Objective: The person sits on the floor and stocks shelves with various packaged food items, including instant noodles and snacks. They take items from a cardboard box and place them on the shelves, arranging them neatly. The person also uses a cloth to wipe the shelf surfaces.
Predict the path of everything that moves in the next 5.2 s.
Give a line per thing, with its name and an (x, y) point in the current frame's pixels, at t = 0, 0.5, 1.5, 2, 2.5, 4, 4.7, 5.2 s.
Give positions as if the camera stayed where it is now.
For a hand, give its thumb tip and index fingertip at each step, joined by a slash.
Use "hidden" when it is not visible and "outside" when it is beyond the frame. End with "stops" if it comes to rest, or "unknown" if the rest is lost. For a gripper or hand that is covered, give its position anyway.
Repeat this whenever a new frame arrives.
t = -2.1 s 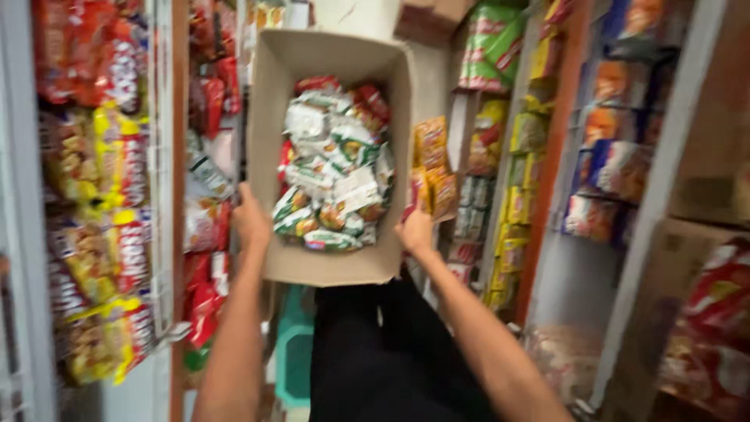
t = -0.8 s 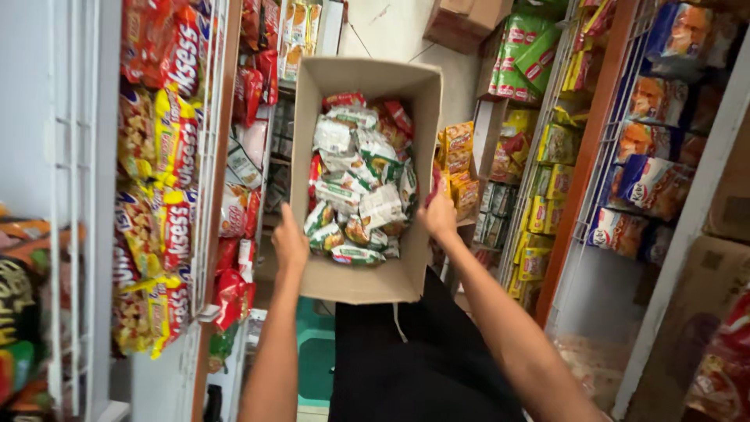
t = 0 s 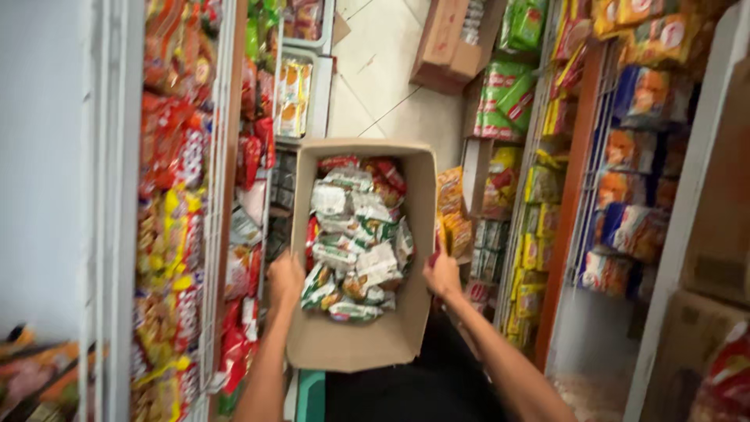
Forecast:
large cardboard box of green-white packets: (359, 250) (411, 131) (391, 56) (382, 89) (380, 90) (382, 152) stops
small cardboard box of yellow Masako sachets: (452, 217) (452, 217) (452, 217) (452, 217) (452, 217) (442, 233) (432, 288) (355, 267)
red striped cloth: (435, 252) (498, 160) (448, 99) (433, 122) (431, 157) (499, 253) (473, 328) (397, 302)
left hand: (296, 253)/(293, 255) (317, 158)/(314, 163) (327, 80)/(325, 80) (330, 116)/(326, 104) (325, 175)/(311, 171) (411, 251)/(409, 248) (391, 304)/(389, 299) (313, 286)/(311, 283)
right hand: (428, 260)/(441, 237) (477, 164)/(481, 146) (441, 96)/(444, 82) (430, 120)/(435, 111) (425, 154)/(436, 144) (465, 233)/(471, 238) (464, 292)/(469, 297) (388, 269)/(394, 273)

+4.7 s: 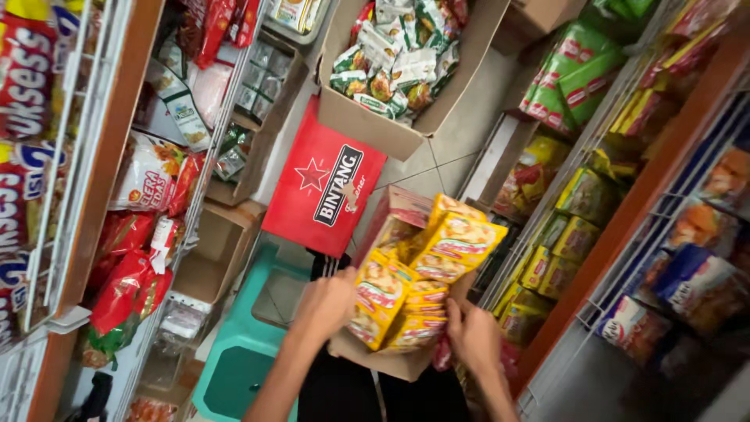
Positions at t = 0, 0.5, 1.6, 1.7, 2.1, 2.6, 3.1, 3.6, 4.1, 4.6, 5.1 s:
large cardboard box of green-white packets: (401, 59) (401, 59) (416, 39) (416, 41) (415, 24) (421, 25) (415, 51) stops
small cardboard box of yellow Masako sachets: (410, 281) (316, 222) (318, 206) stops
red striped cloth: (445, 349) (357, 287) (448, 154) (451, 151) (459, 132) (445, 152) (451, 190) (374, 317) (359, 346) (374, 353) (438, 367)
teal plastic stool: (244, 346) (244, 346) (244, 346) (244, 346) (244, 346) (244, 346) (244, 346) (244, 346) (263, 367) (264, 350) (272, 344)
left hand: (349, 286)/(349, 278) (249, 230)/(248, 225) (402, 120)/(372, 131) (397, 118)/(377, 127) (406, 96)/(393, 97) (396, 129)/(385, 129) (421, 188)/(413, 180) (307, 340)/(309, 335) (288, 355)/(260, 368) (294, 341)/(267, 356) (396, 303)/(397, 304)
right hand: (450, 300)/(454, 307) (360, 239)/(367, 246) (446, 124)/(454, 134) (450, 125)/(456, 135) (458, 107)/(462, 119) (446, 118)/(456, 127) (446, 151)/(440, 159) (376, 272)/(363, 285) (350, 302)/(339, 318) (370, 307)/(358, 321) (485, 336)/(449, 332)

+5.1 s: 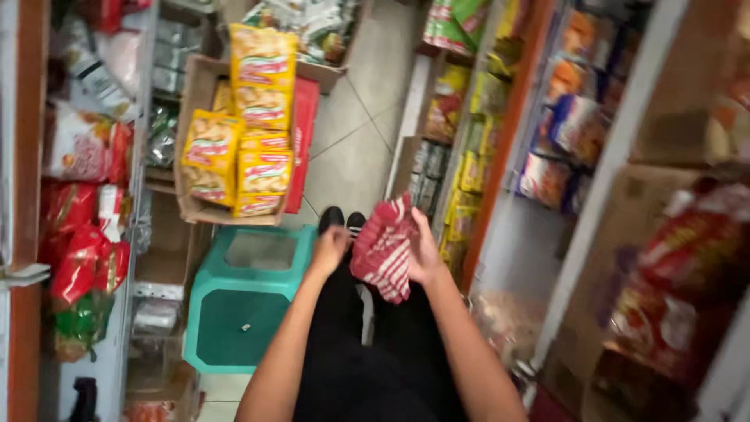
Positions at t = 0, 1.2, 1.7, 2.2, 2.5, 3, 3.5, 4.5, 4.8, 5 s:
red striped cloth: (384, 249) (442, 293) (437, 279) outside outside outside outside outside outside outside
left hand: (347, 229)/(349, 231) (444, 286)/(442, 272) (431, 292)/(436, 270) outside outside outside outside outside outside outside
right hand: (415, 210)/(386, 218) (464, 300)/(474, 271) (425, 294)/(444, 280) outside outside outside outside outside outside outside

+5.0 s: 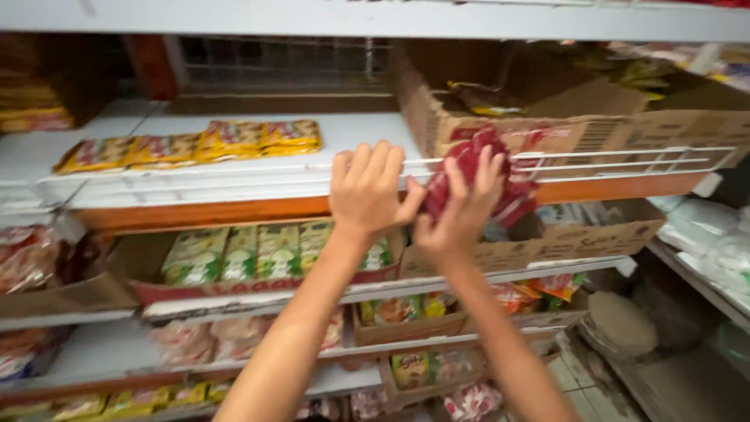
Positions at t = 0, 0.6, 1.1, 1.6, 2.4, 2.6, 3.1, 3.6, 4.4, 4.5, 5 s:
red striped cloth: (480, 178) (487, 208) (158, 198) (278, 186) (97, 183) (57, 193) (291, 179) (291, 182) (410, 191) (451, 195) (655, 176)
left hand: (413, 180)/(395, 172) (281, 191)/(271, 153) (19, 189)/(26, 191) (26, 189)/(33, 192) (16, 188)/(16, 173) (9, 187)/(7, 172) (17, 182)/(19, 181) (164, 165)/(160, 177) (355, 174)/(347, 163) (374, 173)/(366, 161) (376, 168)/(368, 174)
right hand: (432, 199)/(469, 161) (449, 213)/(489, 180) (134, 252)/(84, 215) (229, 219)/(215, 175) (83, 214)/(74, 167) (63, 217)/(43, 170) (288, 203)/(276, 162) (283, 206)/(272, 167) (365, 230)/(388, 197) (410, 224)/(438, 194) (638, 187)/(675, 161)

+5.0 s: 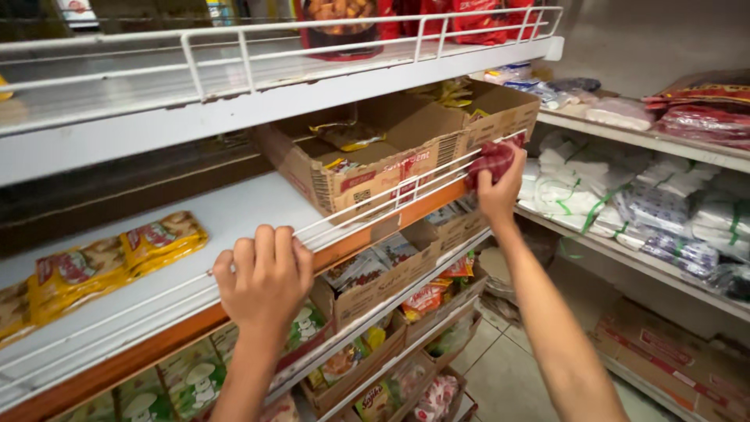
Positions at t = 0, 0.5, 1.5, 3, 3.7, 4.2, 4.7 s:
red striped cloth: (495, 161) (507, 158) (512, 151) (66, 343) (289, 229) (267, 252) (223, 267)
left hand: (288, 235)/(281, 244) (288, 236)/(281, 243) (292, 236)/(284, 242) outside outside outside outside
right hand: (487, 171)/(502, 147) (505, 152)/(524, 141) (520, 132)/(530, 134) (47, 384)/(45, 304) (275, 266)/(285, 223) (256, 275)/(262, 234) (216, 295)/(230, 250)

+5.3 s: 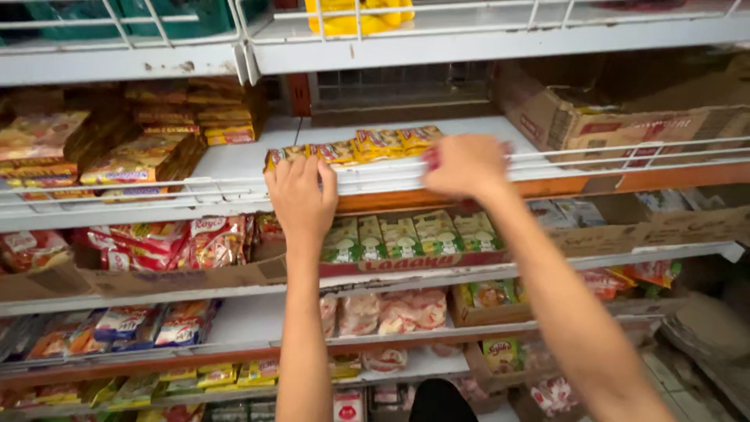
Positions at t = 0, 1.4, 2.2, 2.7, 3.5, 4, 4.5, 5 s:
red striped cloth: (443, 161) (326, 170) (226, 167) (496, 142) (507, 143) (498, 142) stops
strip of yellow seasoning sachets: (354, 148) (354, 148) (354, 148) (354, 148) (357, 161) (360, 149) (373, 153) (338, 162)
left hand: (325, 163)/(322, 171) (303, 169)/(299, 164) (134, 202)/(132, 178) (342, 143)/(332, 129) (411, 163)/(405, 142) (409, 137)/(406, 120) (344, 168)/(336, 154) (330, 121)/(331, 117)
right hand: (430, 176)/(430, 159) (330, 190)/(354, 159) (238, 177)/(254, 154) (481, 137)/(503, 123) (481, 137)/(480, 122) (415, 108)/(418, 106) (369, 101)/(379, 87) (340, 147)/(348, 141)

